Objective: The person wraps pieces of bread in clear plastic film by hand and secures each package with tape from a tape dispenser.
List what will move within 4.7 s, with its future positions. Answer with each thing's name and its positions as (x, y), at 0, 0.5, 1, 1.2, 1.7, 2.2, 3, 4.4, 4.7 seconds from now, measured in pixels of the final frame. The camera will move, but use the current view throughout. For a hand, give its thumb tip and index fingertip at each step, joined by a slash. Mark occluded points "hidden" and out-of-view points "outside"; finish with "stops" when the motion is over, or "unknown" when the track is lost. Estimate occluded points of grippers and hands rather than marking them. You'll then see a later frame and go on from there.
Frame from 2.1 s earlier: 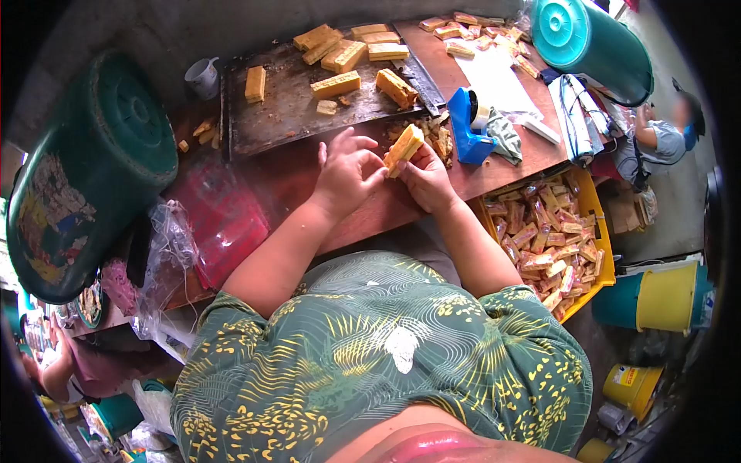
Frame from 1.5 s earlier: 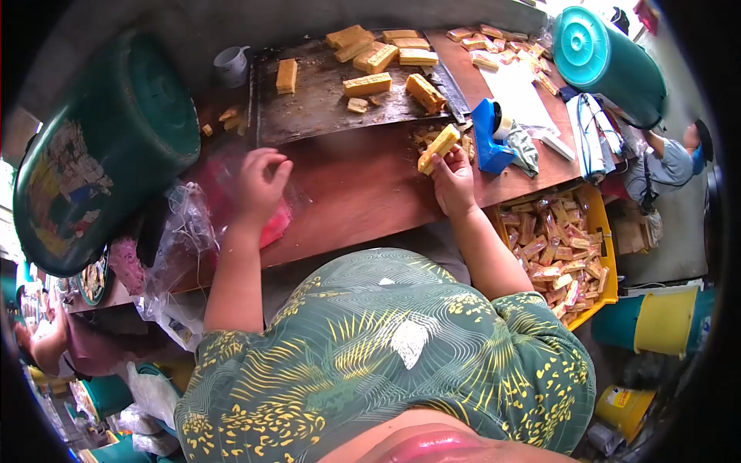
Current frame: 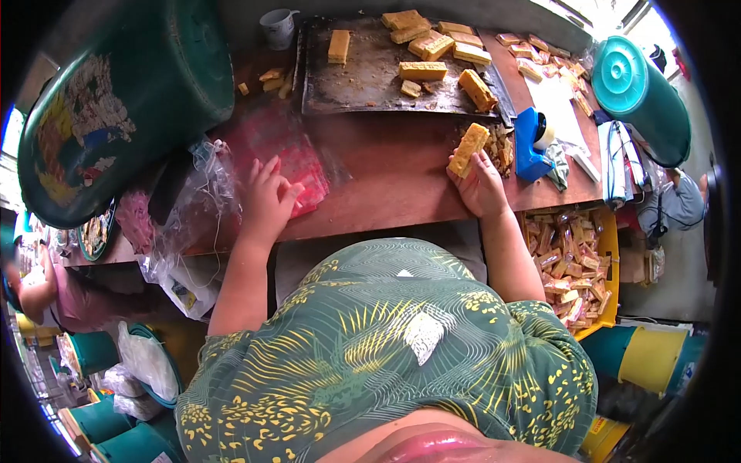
left hand: (297, 186)/(288, 189) (297, 189)/(283, 194) (296, 185)/(286, 190) (287, 182)/(277, 180) (279, 163)/(263, 141) (288, 165)/(280, 165) (295, 182)/(286, 182) (249, 153)/(247, 145) (250, 151)/(243, 143)

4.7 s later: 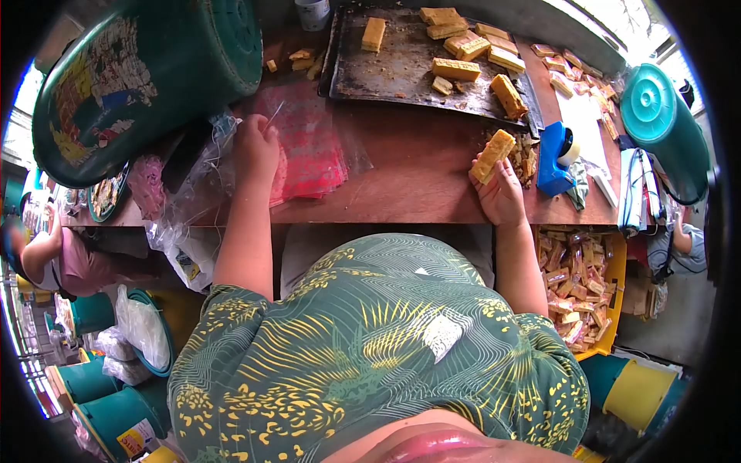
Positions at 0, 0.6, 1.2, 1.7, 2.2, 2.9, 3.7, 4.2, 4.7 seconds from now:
yellow bread bar: (492, 156) (492, 155) (522, 161) (437, 161) (408, 177) (409, 180) (415, 181) stops
clear plastic film sheet with red print: (289, 145) (333, 143) (423, 181) (406, 175) (407, 175) (410, 178) stops
left hand: (272, 128)/(265, 120) (330, 136)/(348, 104) (388, 184)/(397, 147) (384, 201)/(385, 144) (385, 202)/(381, 144) (408, 144)/(404, 109) (396, 178)/(420, 140) (378, 165)/(384, 146) (376, 170)/(373, 166)
right hand: (499, 162)/(491, 147) (499, 162)/(490, 148) (528, 168)/(523, 152) (438, 166)/(432, 149) (415, 191)/(411, 165) (451, 232)/(448, 201) (429, 188)/(431, 174) (443, 174)/(445, 174) (439, 184)/(444, 178)

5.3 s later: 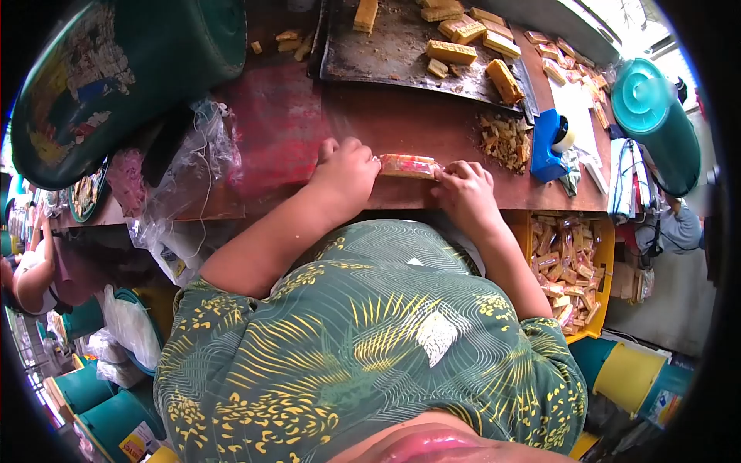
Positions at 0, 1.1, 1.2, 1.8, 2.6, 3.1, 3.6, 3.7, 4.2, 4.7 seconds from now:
yellow bread bar: (408, 167) (425, 173) (423, 173) (424, 172) (420, 172) (489, 88) (510, 65) (514, 62) (530, 45) (530, 45)
yellow bread bar: (450, 53) (450, 53) (450, 53) (450, 53) (450, 53) (450, 53) (448, 52) (450, 49) (534, 133) (435, 151)
clear plastic film sheet with red print: (408, 166) (434, 174) (431, 173) (432, 171) (428, 171) (497, 81) hidden hidden hidden hidden
clear plastic film sheet with red print: hidden hidden hidden hidden hidden hidden (284, 119) (284, 119) (356, 106) (422, 161)
left hand: (368, 177)/(373, 174) (426, 199)/(432, 148) (424, 198)/(431, 148) (424, 197)/(433, 151) (428, 156)/(440, 127) (311, 121)/(302, 104) (292, 137)/(277, 138) (287, 132)/(277, 133) (375, 138)/(376, 137) (383, 177)/(382, 129)
right hand: (445, 185)/(436, 177) (457, 189)/(456, 172) (530, 161)/(541, 147) (553, 182)/(554, 193) (424, 183)/(437, 142) (516, 104)/(519, 94) (453, 53)/(450, 35) (449, 55)/(451, 39) (526, 139)/(527, 121) (445, 171)/(445, 131)

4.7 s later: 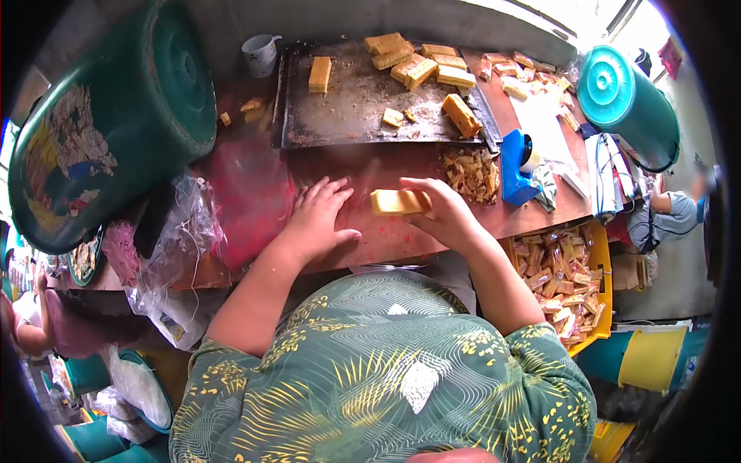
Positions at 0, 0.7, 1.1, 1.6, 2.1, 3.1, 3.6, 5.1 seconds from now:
yellow bread bar: (399, 201) (379, 216) (378, 215) (383, 217) (382, 216) (381, 215) (385, 213) (395, 222)
clear plastic film sheet with red print: (388, 214) (375, 223) (380, 218) (380, 215) (380, 218) (379, 217) (382, 214) (403, 225)
left hand: (354, 235)/(347, 188) (350, 198)/(342, 172) (367, 176)/(353, 175) (374, 217)/(390, 175) (350, 208)/(351, 185) (339, 221)/(343, 220) (360, 234)/(353, 208) (402, 245)/(400, 203)
right hand: (411, 219)/(404, 182) (396, 236)/(389, 195) (421, 262)/(414, 237) (393, 211)/(401, 192) (408, 209)/(413, 201) (419, 223)/(417, 216) (408, 236)/(409, 219) (526, 202)/(527, 214)

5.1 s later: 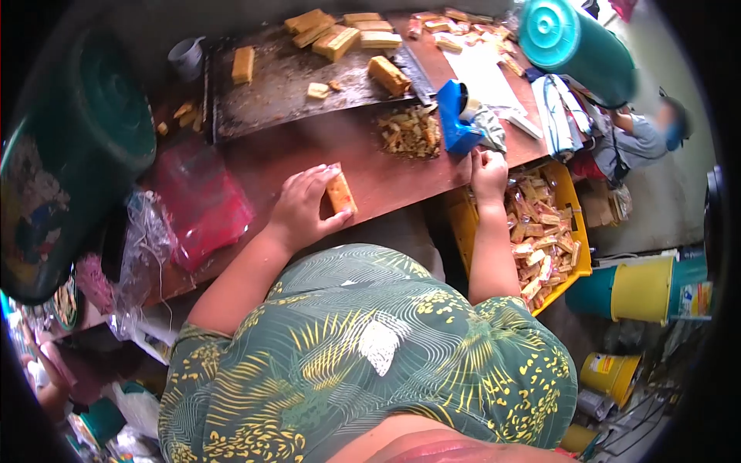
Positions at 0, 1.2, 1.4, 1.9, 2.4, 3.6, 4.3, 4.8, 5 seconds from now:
yellow bread bar: (340, 193) (439, 9) outside (415, 11) stops
yellow bread bar: (243, 65) (243, 65) (243, 65) (243, 57) (380, 136) (391, 138) stops
clear plastic film sheet with red print: (340, 193) outside outside hidden hidden hidden hidden hidden hidden
left hand: (346, 213)/(334, 172) (209, 172)/(195, 162) (211, 201)/(196, 200) (218, 207)/(205, 206) (211, 203)/(207, 207) (229, 211)/(223, 213) (217, 212)/(219, 219) (177, 183)/(173, 178) (173, 178)/(169, 172)
right hand: (472, 150)/(476, 162) (435, 55)/(426, 57) (293, 67)/(302, 59) (238, 68)/(256, 46) (396, 139)/(385, 120) (406, 141)/(393, 128) stops

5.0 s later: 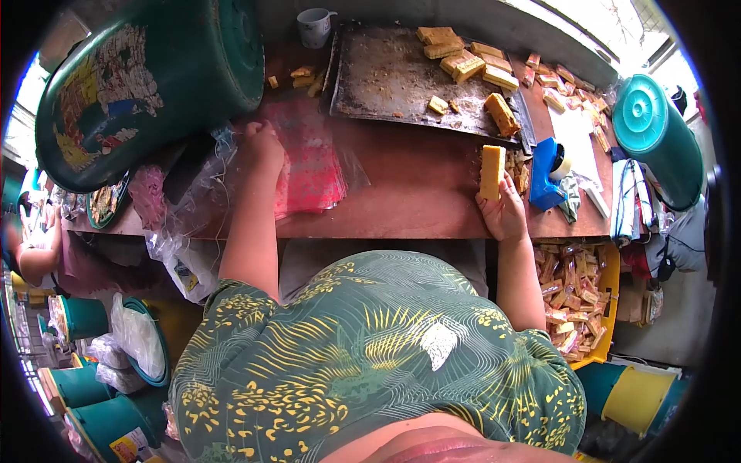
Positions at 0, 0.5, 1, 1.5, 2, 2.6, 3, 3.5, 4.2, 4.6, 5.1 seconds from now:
yellow bread bar: (492, 172) (491, 172) (491, 173) (492, 172) (491, 173) (491, 174) (492, 174) (491, 173) (491, 172) (413, 183) (405, 195)
clear plastic film sheet with red print: hidden (299, 149) (300, 148) (304, 154) (304, 154) (300, 148) (300, 151) (320, 153) (414, 193) (408, 196) (408, 196)
left hand: (271, 131)/(268, 124) (271, 134)/(270, 128) (275, 135)/(267, 125) (270, 144)/(274, 137) (266, 130)/(261, 117) (269, 138)/(268, 134) (267, 138)/(267, 136) (321, 146)/(327, 121) (384, 195)/(389, 154) (386, 209)/(384, 153) (386, 211)/(386, 156)
right hand: (503, 180)/(497, 165) (503, 180)/(496, 164) (503, 181)/(496, 164) (502, 181)/(496, 165) (504, 181)/(496, 165) (503, 182)/(496, 165) (503, 183)/(496, 166) (503, 184)/(495, 166) (501, 182)/(495, 164) (424, 204)/(427, 172) (422, 221)/(426, 179)

